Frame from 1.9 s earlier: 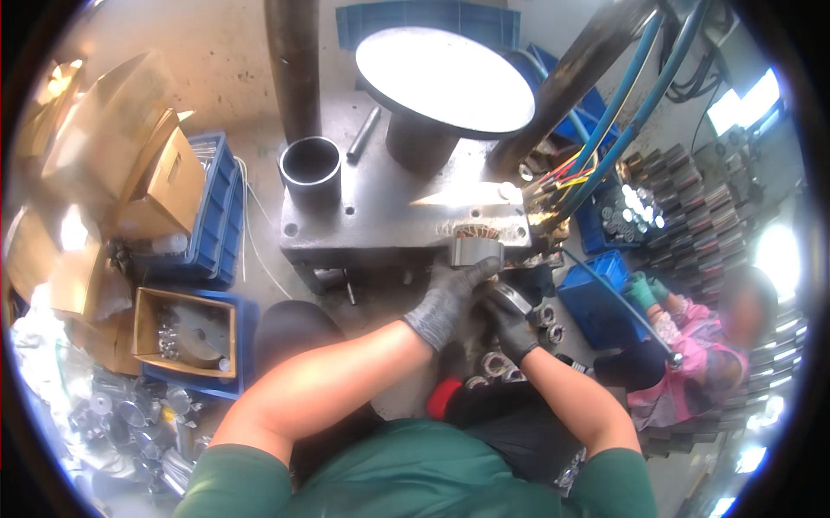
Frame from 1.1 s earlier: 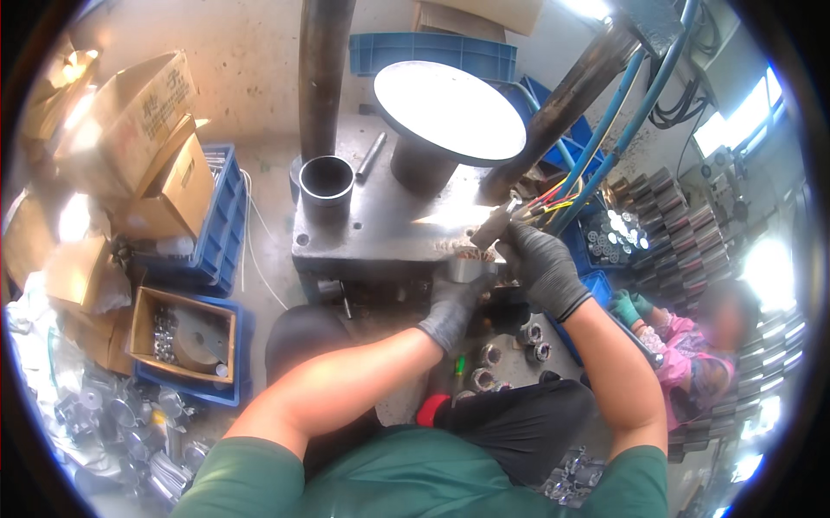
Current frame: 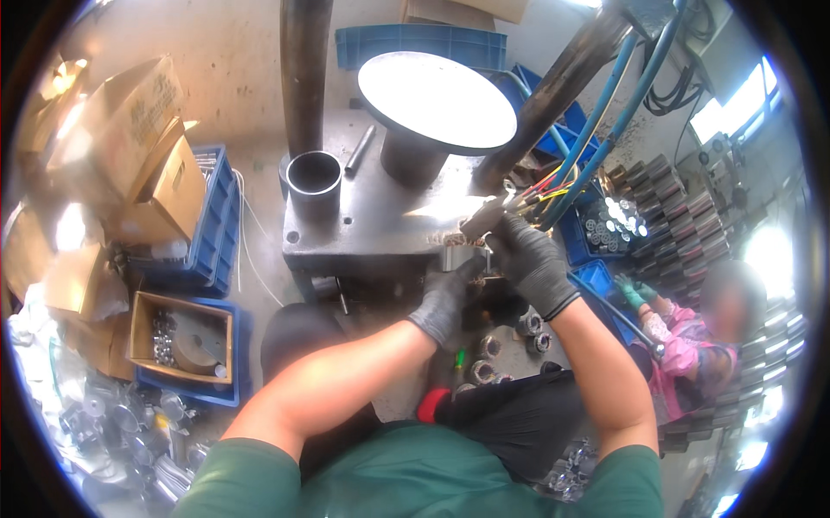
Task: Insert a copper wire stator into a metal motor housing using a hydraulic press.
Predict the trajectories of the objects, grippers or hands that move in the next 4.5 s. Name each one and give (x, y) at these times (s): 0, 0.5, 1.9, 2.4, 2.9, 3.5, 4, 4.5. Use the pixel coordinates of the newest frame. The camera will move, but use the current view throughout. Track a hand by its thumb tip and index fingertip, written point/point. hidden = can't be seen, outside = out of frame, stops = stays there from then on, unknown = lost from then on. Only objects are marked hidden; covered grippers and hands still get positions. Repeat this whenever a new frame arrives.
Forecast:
copper wire stator: (463, 255) (458, 251) (450, 258) (447, 258) (461, 235) (453, 232) (468, 230) (493, 224)
hammer: (484, 219) (484, 323) hidden hidden hidden hidden hidden hidden
left hand: (482, 259)/(465, 260) (467, 245)/(464, 250) (452, 252)/(447, 251) (460, 253)/(455, 255) (487, 270)/(437, 207) (459, 261)/(454, 215) (466, 259)/(448, 204) (400, 209)/(381, 178)
right hand: (492, 237)/(491, 223) (498, 342)/(492, 334) (465, 319)/(472, 314) (519, 276)/(523, 266) (501, 231)/(490, 202) (505, 221)/(467, 200) (478, 212)/(476, 204) (511, 214)/(500, 199)

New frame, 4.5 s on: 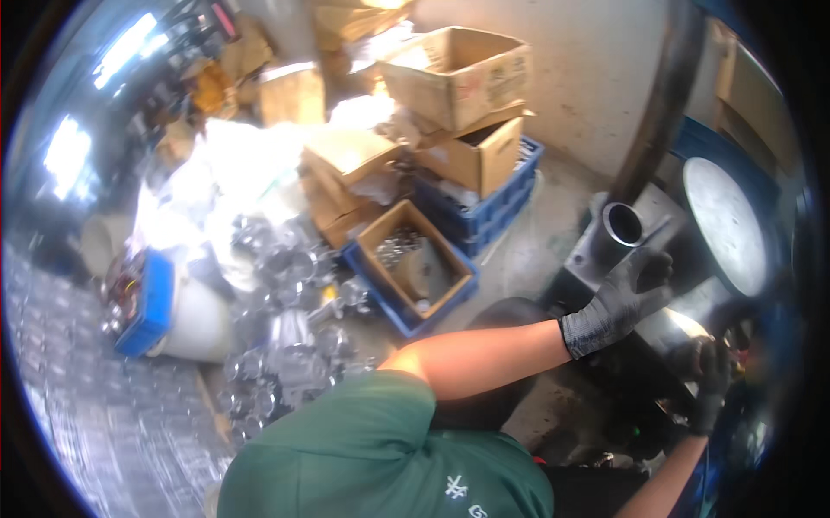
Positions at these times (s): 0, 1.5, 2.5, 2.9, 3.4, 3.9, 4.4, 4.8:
copper wire stator: (691, 359) (690, 357) (683, 346) (686, 346) (728, 366) (718, 328) (709, 334) (705, 337)
metal motor housing: hidden (342, 257) (658, 294) (662, 294) (686, 340) stops
left hand: (660, 290)/(659, 258) (324, 267)/(320, 264) (649, 330)/(665, 266) (656, 333)/(661, 252) (690, 287)/(702, 299) (703, 311)/(707, 311) (687, 371)/(703, 295) (684, 375)/(699, 297)
right hand: (707, 361)/(709, 340) (699, 361)/(717, 338) (661, 344)/(693, 329) (668, 346)/(689, 328) (742, 358)/(755, 344) (716, 326)/(738, 307) (699, 337)/(719, 312) (735, 348)/(727, 329)

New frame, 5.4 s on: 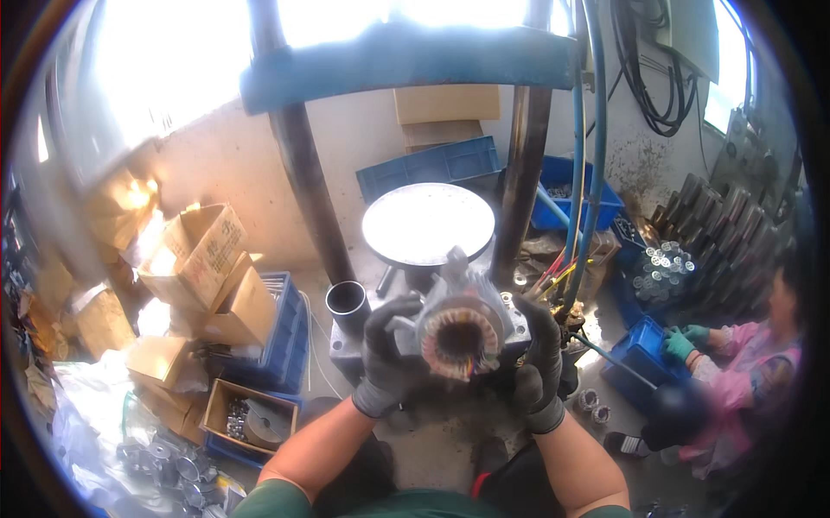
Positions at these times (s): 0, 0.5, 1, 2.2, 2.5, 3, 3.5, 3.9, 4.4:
copper wire stator: (459, 341) (423, 146) (427, 150) (434, 150) hidden hidden hidden hidden hidden
metal motor housing: (458, 308) (423, 188) (424, 192) (433, 195) (433, 195) (433, 195) (443, 198) (428, 198) (443, 193)
steel pressing sleeve: (348, 308) (348, 308) (348, 308) (373, 210) (423, 122) (421, 121) (435, 130) (428, 130) (443, 132)
left hand: (449, 346)/(405, 301) (436, 175)/(398, 166) (428, 179)/(389, 165) (405, 234)/(348, 190) (446, 131)/(426, 105) (451, 125)/(429, 115) (431, 165)/(399, 148) (469, 172)/(412, 144) (468, 182)/(414, 147)
right hand: (520, 366)/(520, 302) (478, 332)/(485, 307) (470, 343)/(477, 320) (464, 362)/(465, 343) (457, 364)/(458, 347) (458, 367)/(461, 356) (464, 358)/(463, 345) (482, 148)/(494, 130) (423, 111)/(427, 94)

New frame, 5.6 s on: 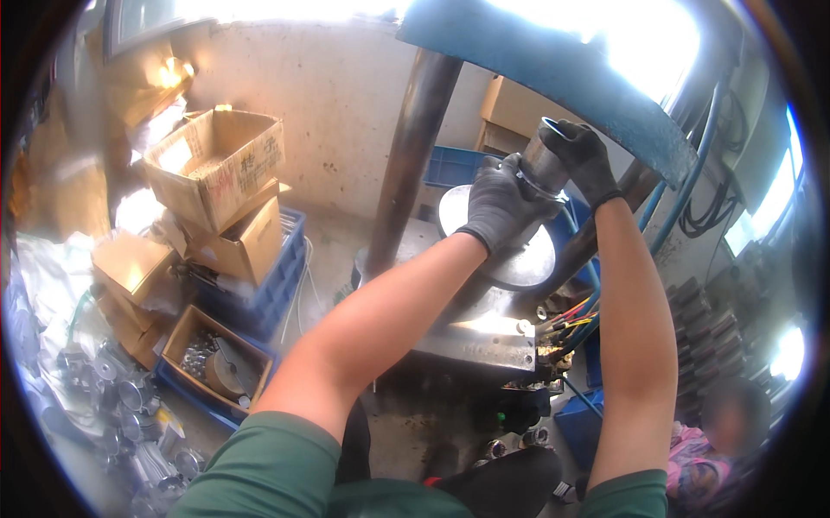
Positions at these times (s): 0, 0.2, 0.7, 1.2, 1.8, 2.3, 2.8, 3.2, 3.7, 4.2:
press control lever: (582, 396) (582, 396) (582, 396) (588, 410) (578, 404) (562, 423) (563, 422) (570, 426) (575, 429) (576, 416)
left hand: (554, 211)/(513, 157) (550, 210)/(511, 155) (534, 205)/(510, 159) (551, 181)/(507, 131) (568, 175)/(547, 153) (556, 177)/(533, 160) (540, 170)/(508, 146) (550, 175)/(514, 150) (549, 174)/(523, 172) (558, 174)/(522, 167)
right hand: (542, 129)/(545, 124) (540, 133)/(545, 129) (587, 322)/(589, 290) (602, 459)/(603, 434) (592, 453)/(592, 442) (557, 491)/(563, 486) (559, 485)/(564, 486) (570, 486)/(573, 481) (572, 487)/(577, 480) (580, 478)/(581, 471)

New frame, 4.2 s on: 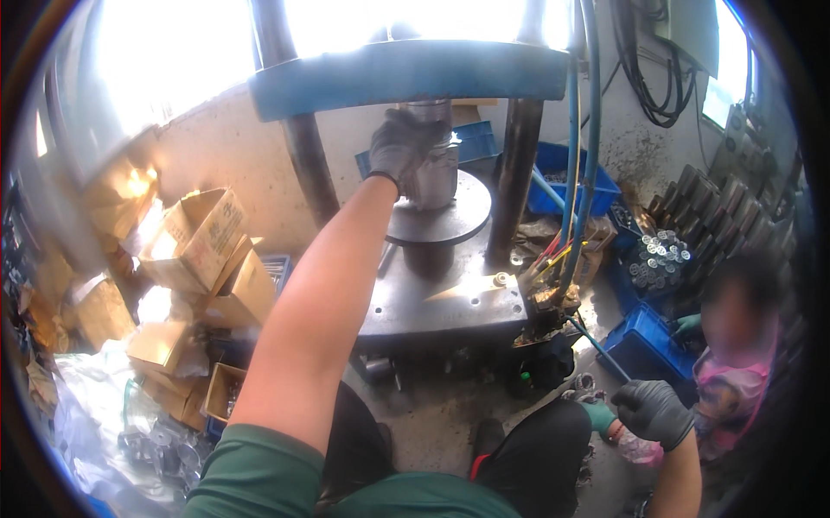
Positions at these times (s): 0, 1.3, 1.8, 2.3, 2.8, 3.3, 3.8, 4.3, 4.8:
press control lever: (603, 352) (607, 336) (598, 328) (598, 342) (599, 335) (598, 334) (601, 353) (608, 362) (594, 347)
left hand: (448, 125)/(421, 136) (452, 133)/(400, 130) (442, 165)/(388, 146) (442, 157)/(387, 124) (452, 128)/(436, 130) (454, 133)/(415, 126) (442, 133)/(411, 133) (443, 131)/(418, 139) (417, 177)/(394, 135)
right hand: (616, 418)/(616, 411) (639, 347)/(636, 337) (640, 321)/(642, 293) (631, 390)/(627, 378) (635, 395)/(629, 375) (627, 382)/(622, 363) (614, 415)/(616, 409) (620, 421)/(615, 411) (616, 412)/(612, 405)

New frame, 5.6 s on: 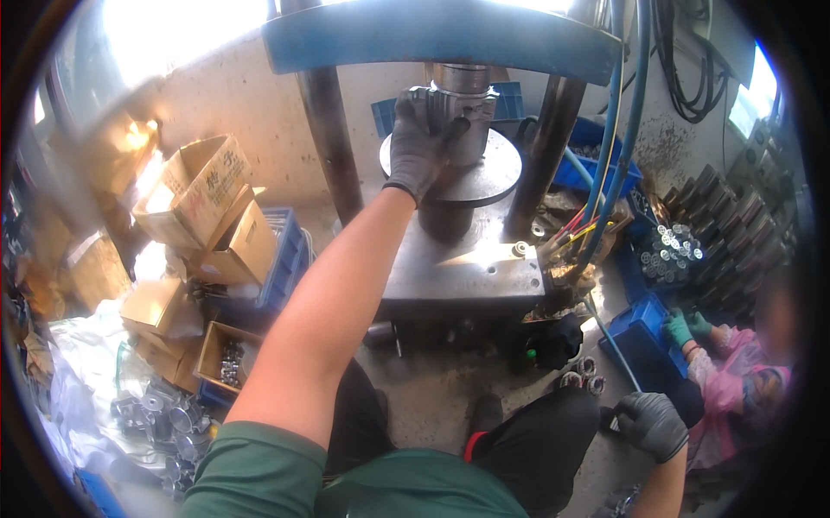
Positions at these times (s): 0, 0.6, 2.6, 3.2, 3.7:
press control lever: (616, 347) (616, 348) (617, 344) (627, 326) (633, 265)
left hand: (466, 121)/(414, 96) (469, 122)/(418, 97) (466, 126)/(411, 95) (470, 121)/(417, 98) (447, 132)/(421, 93)
right hand: (615, 416)/(620, 414) (621, 419)/(623, 412) (632, 410)/(625, 402) (671, 339)/(670, 328) (670, 177)/(671, 183)

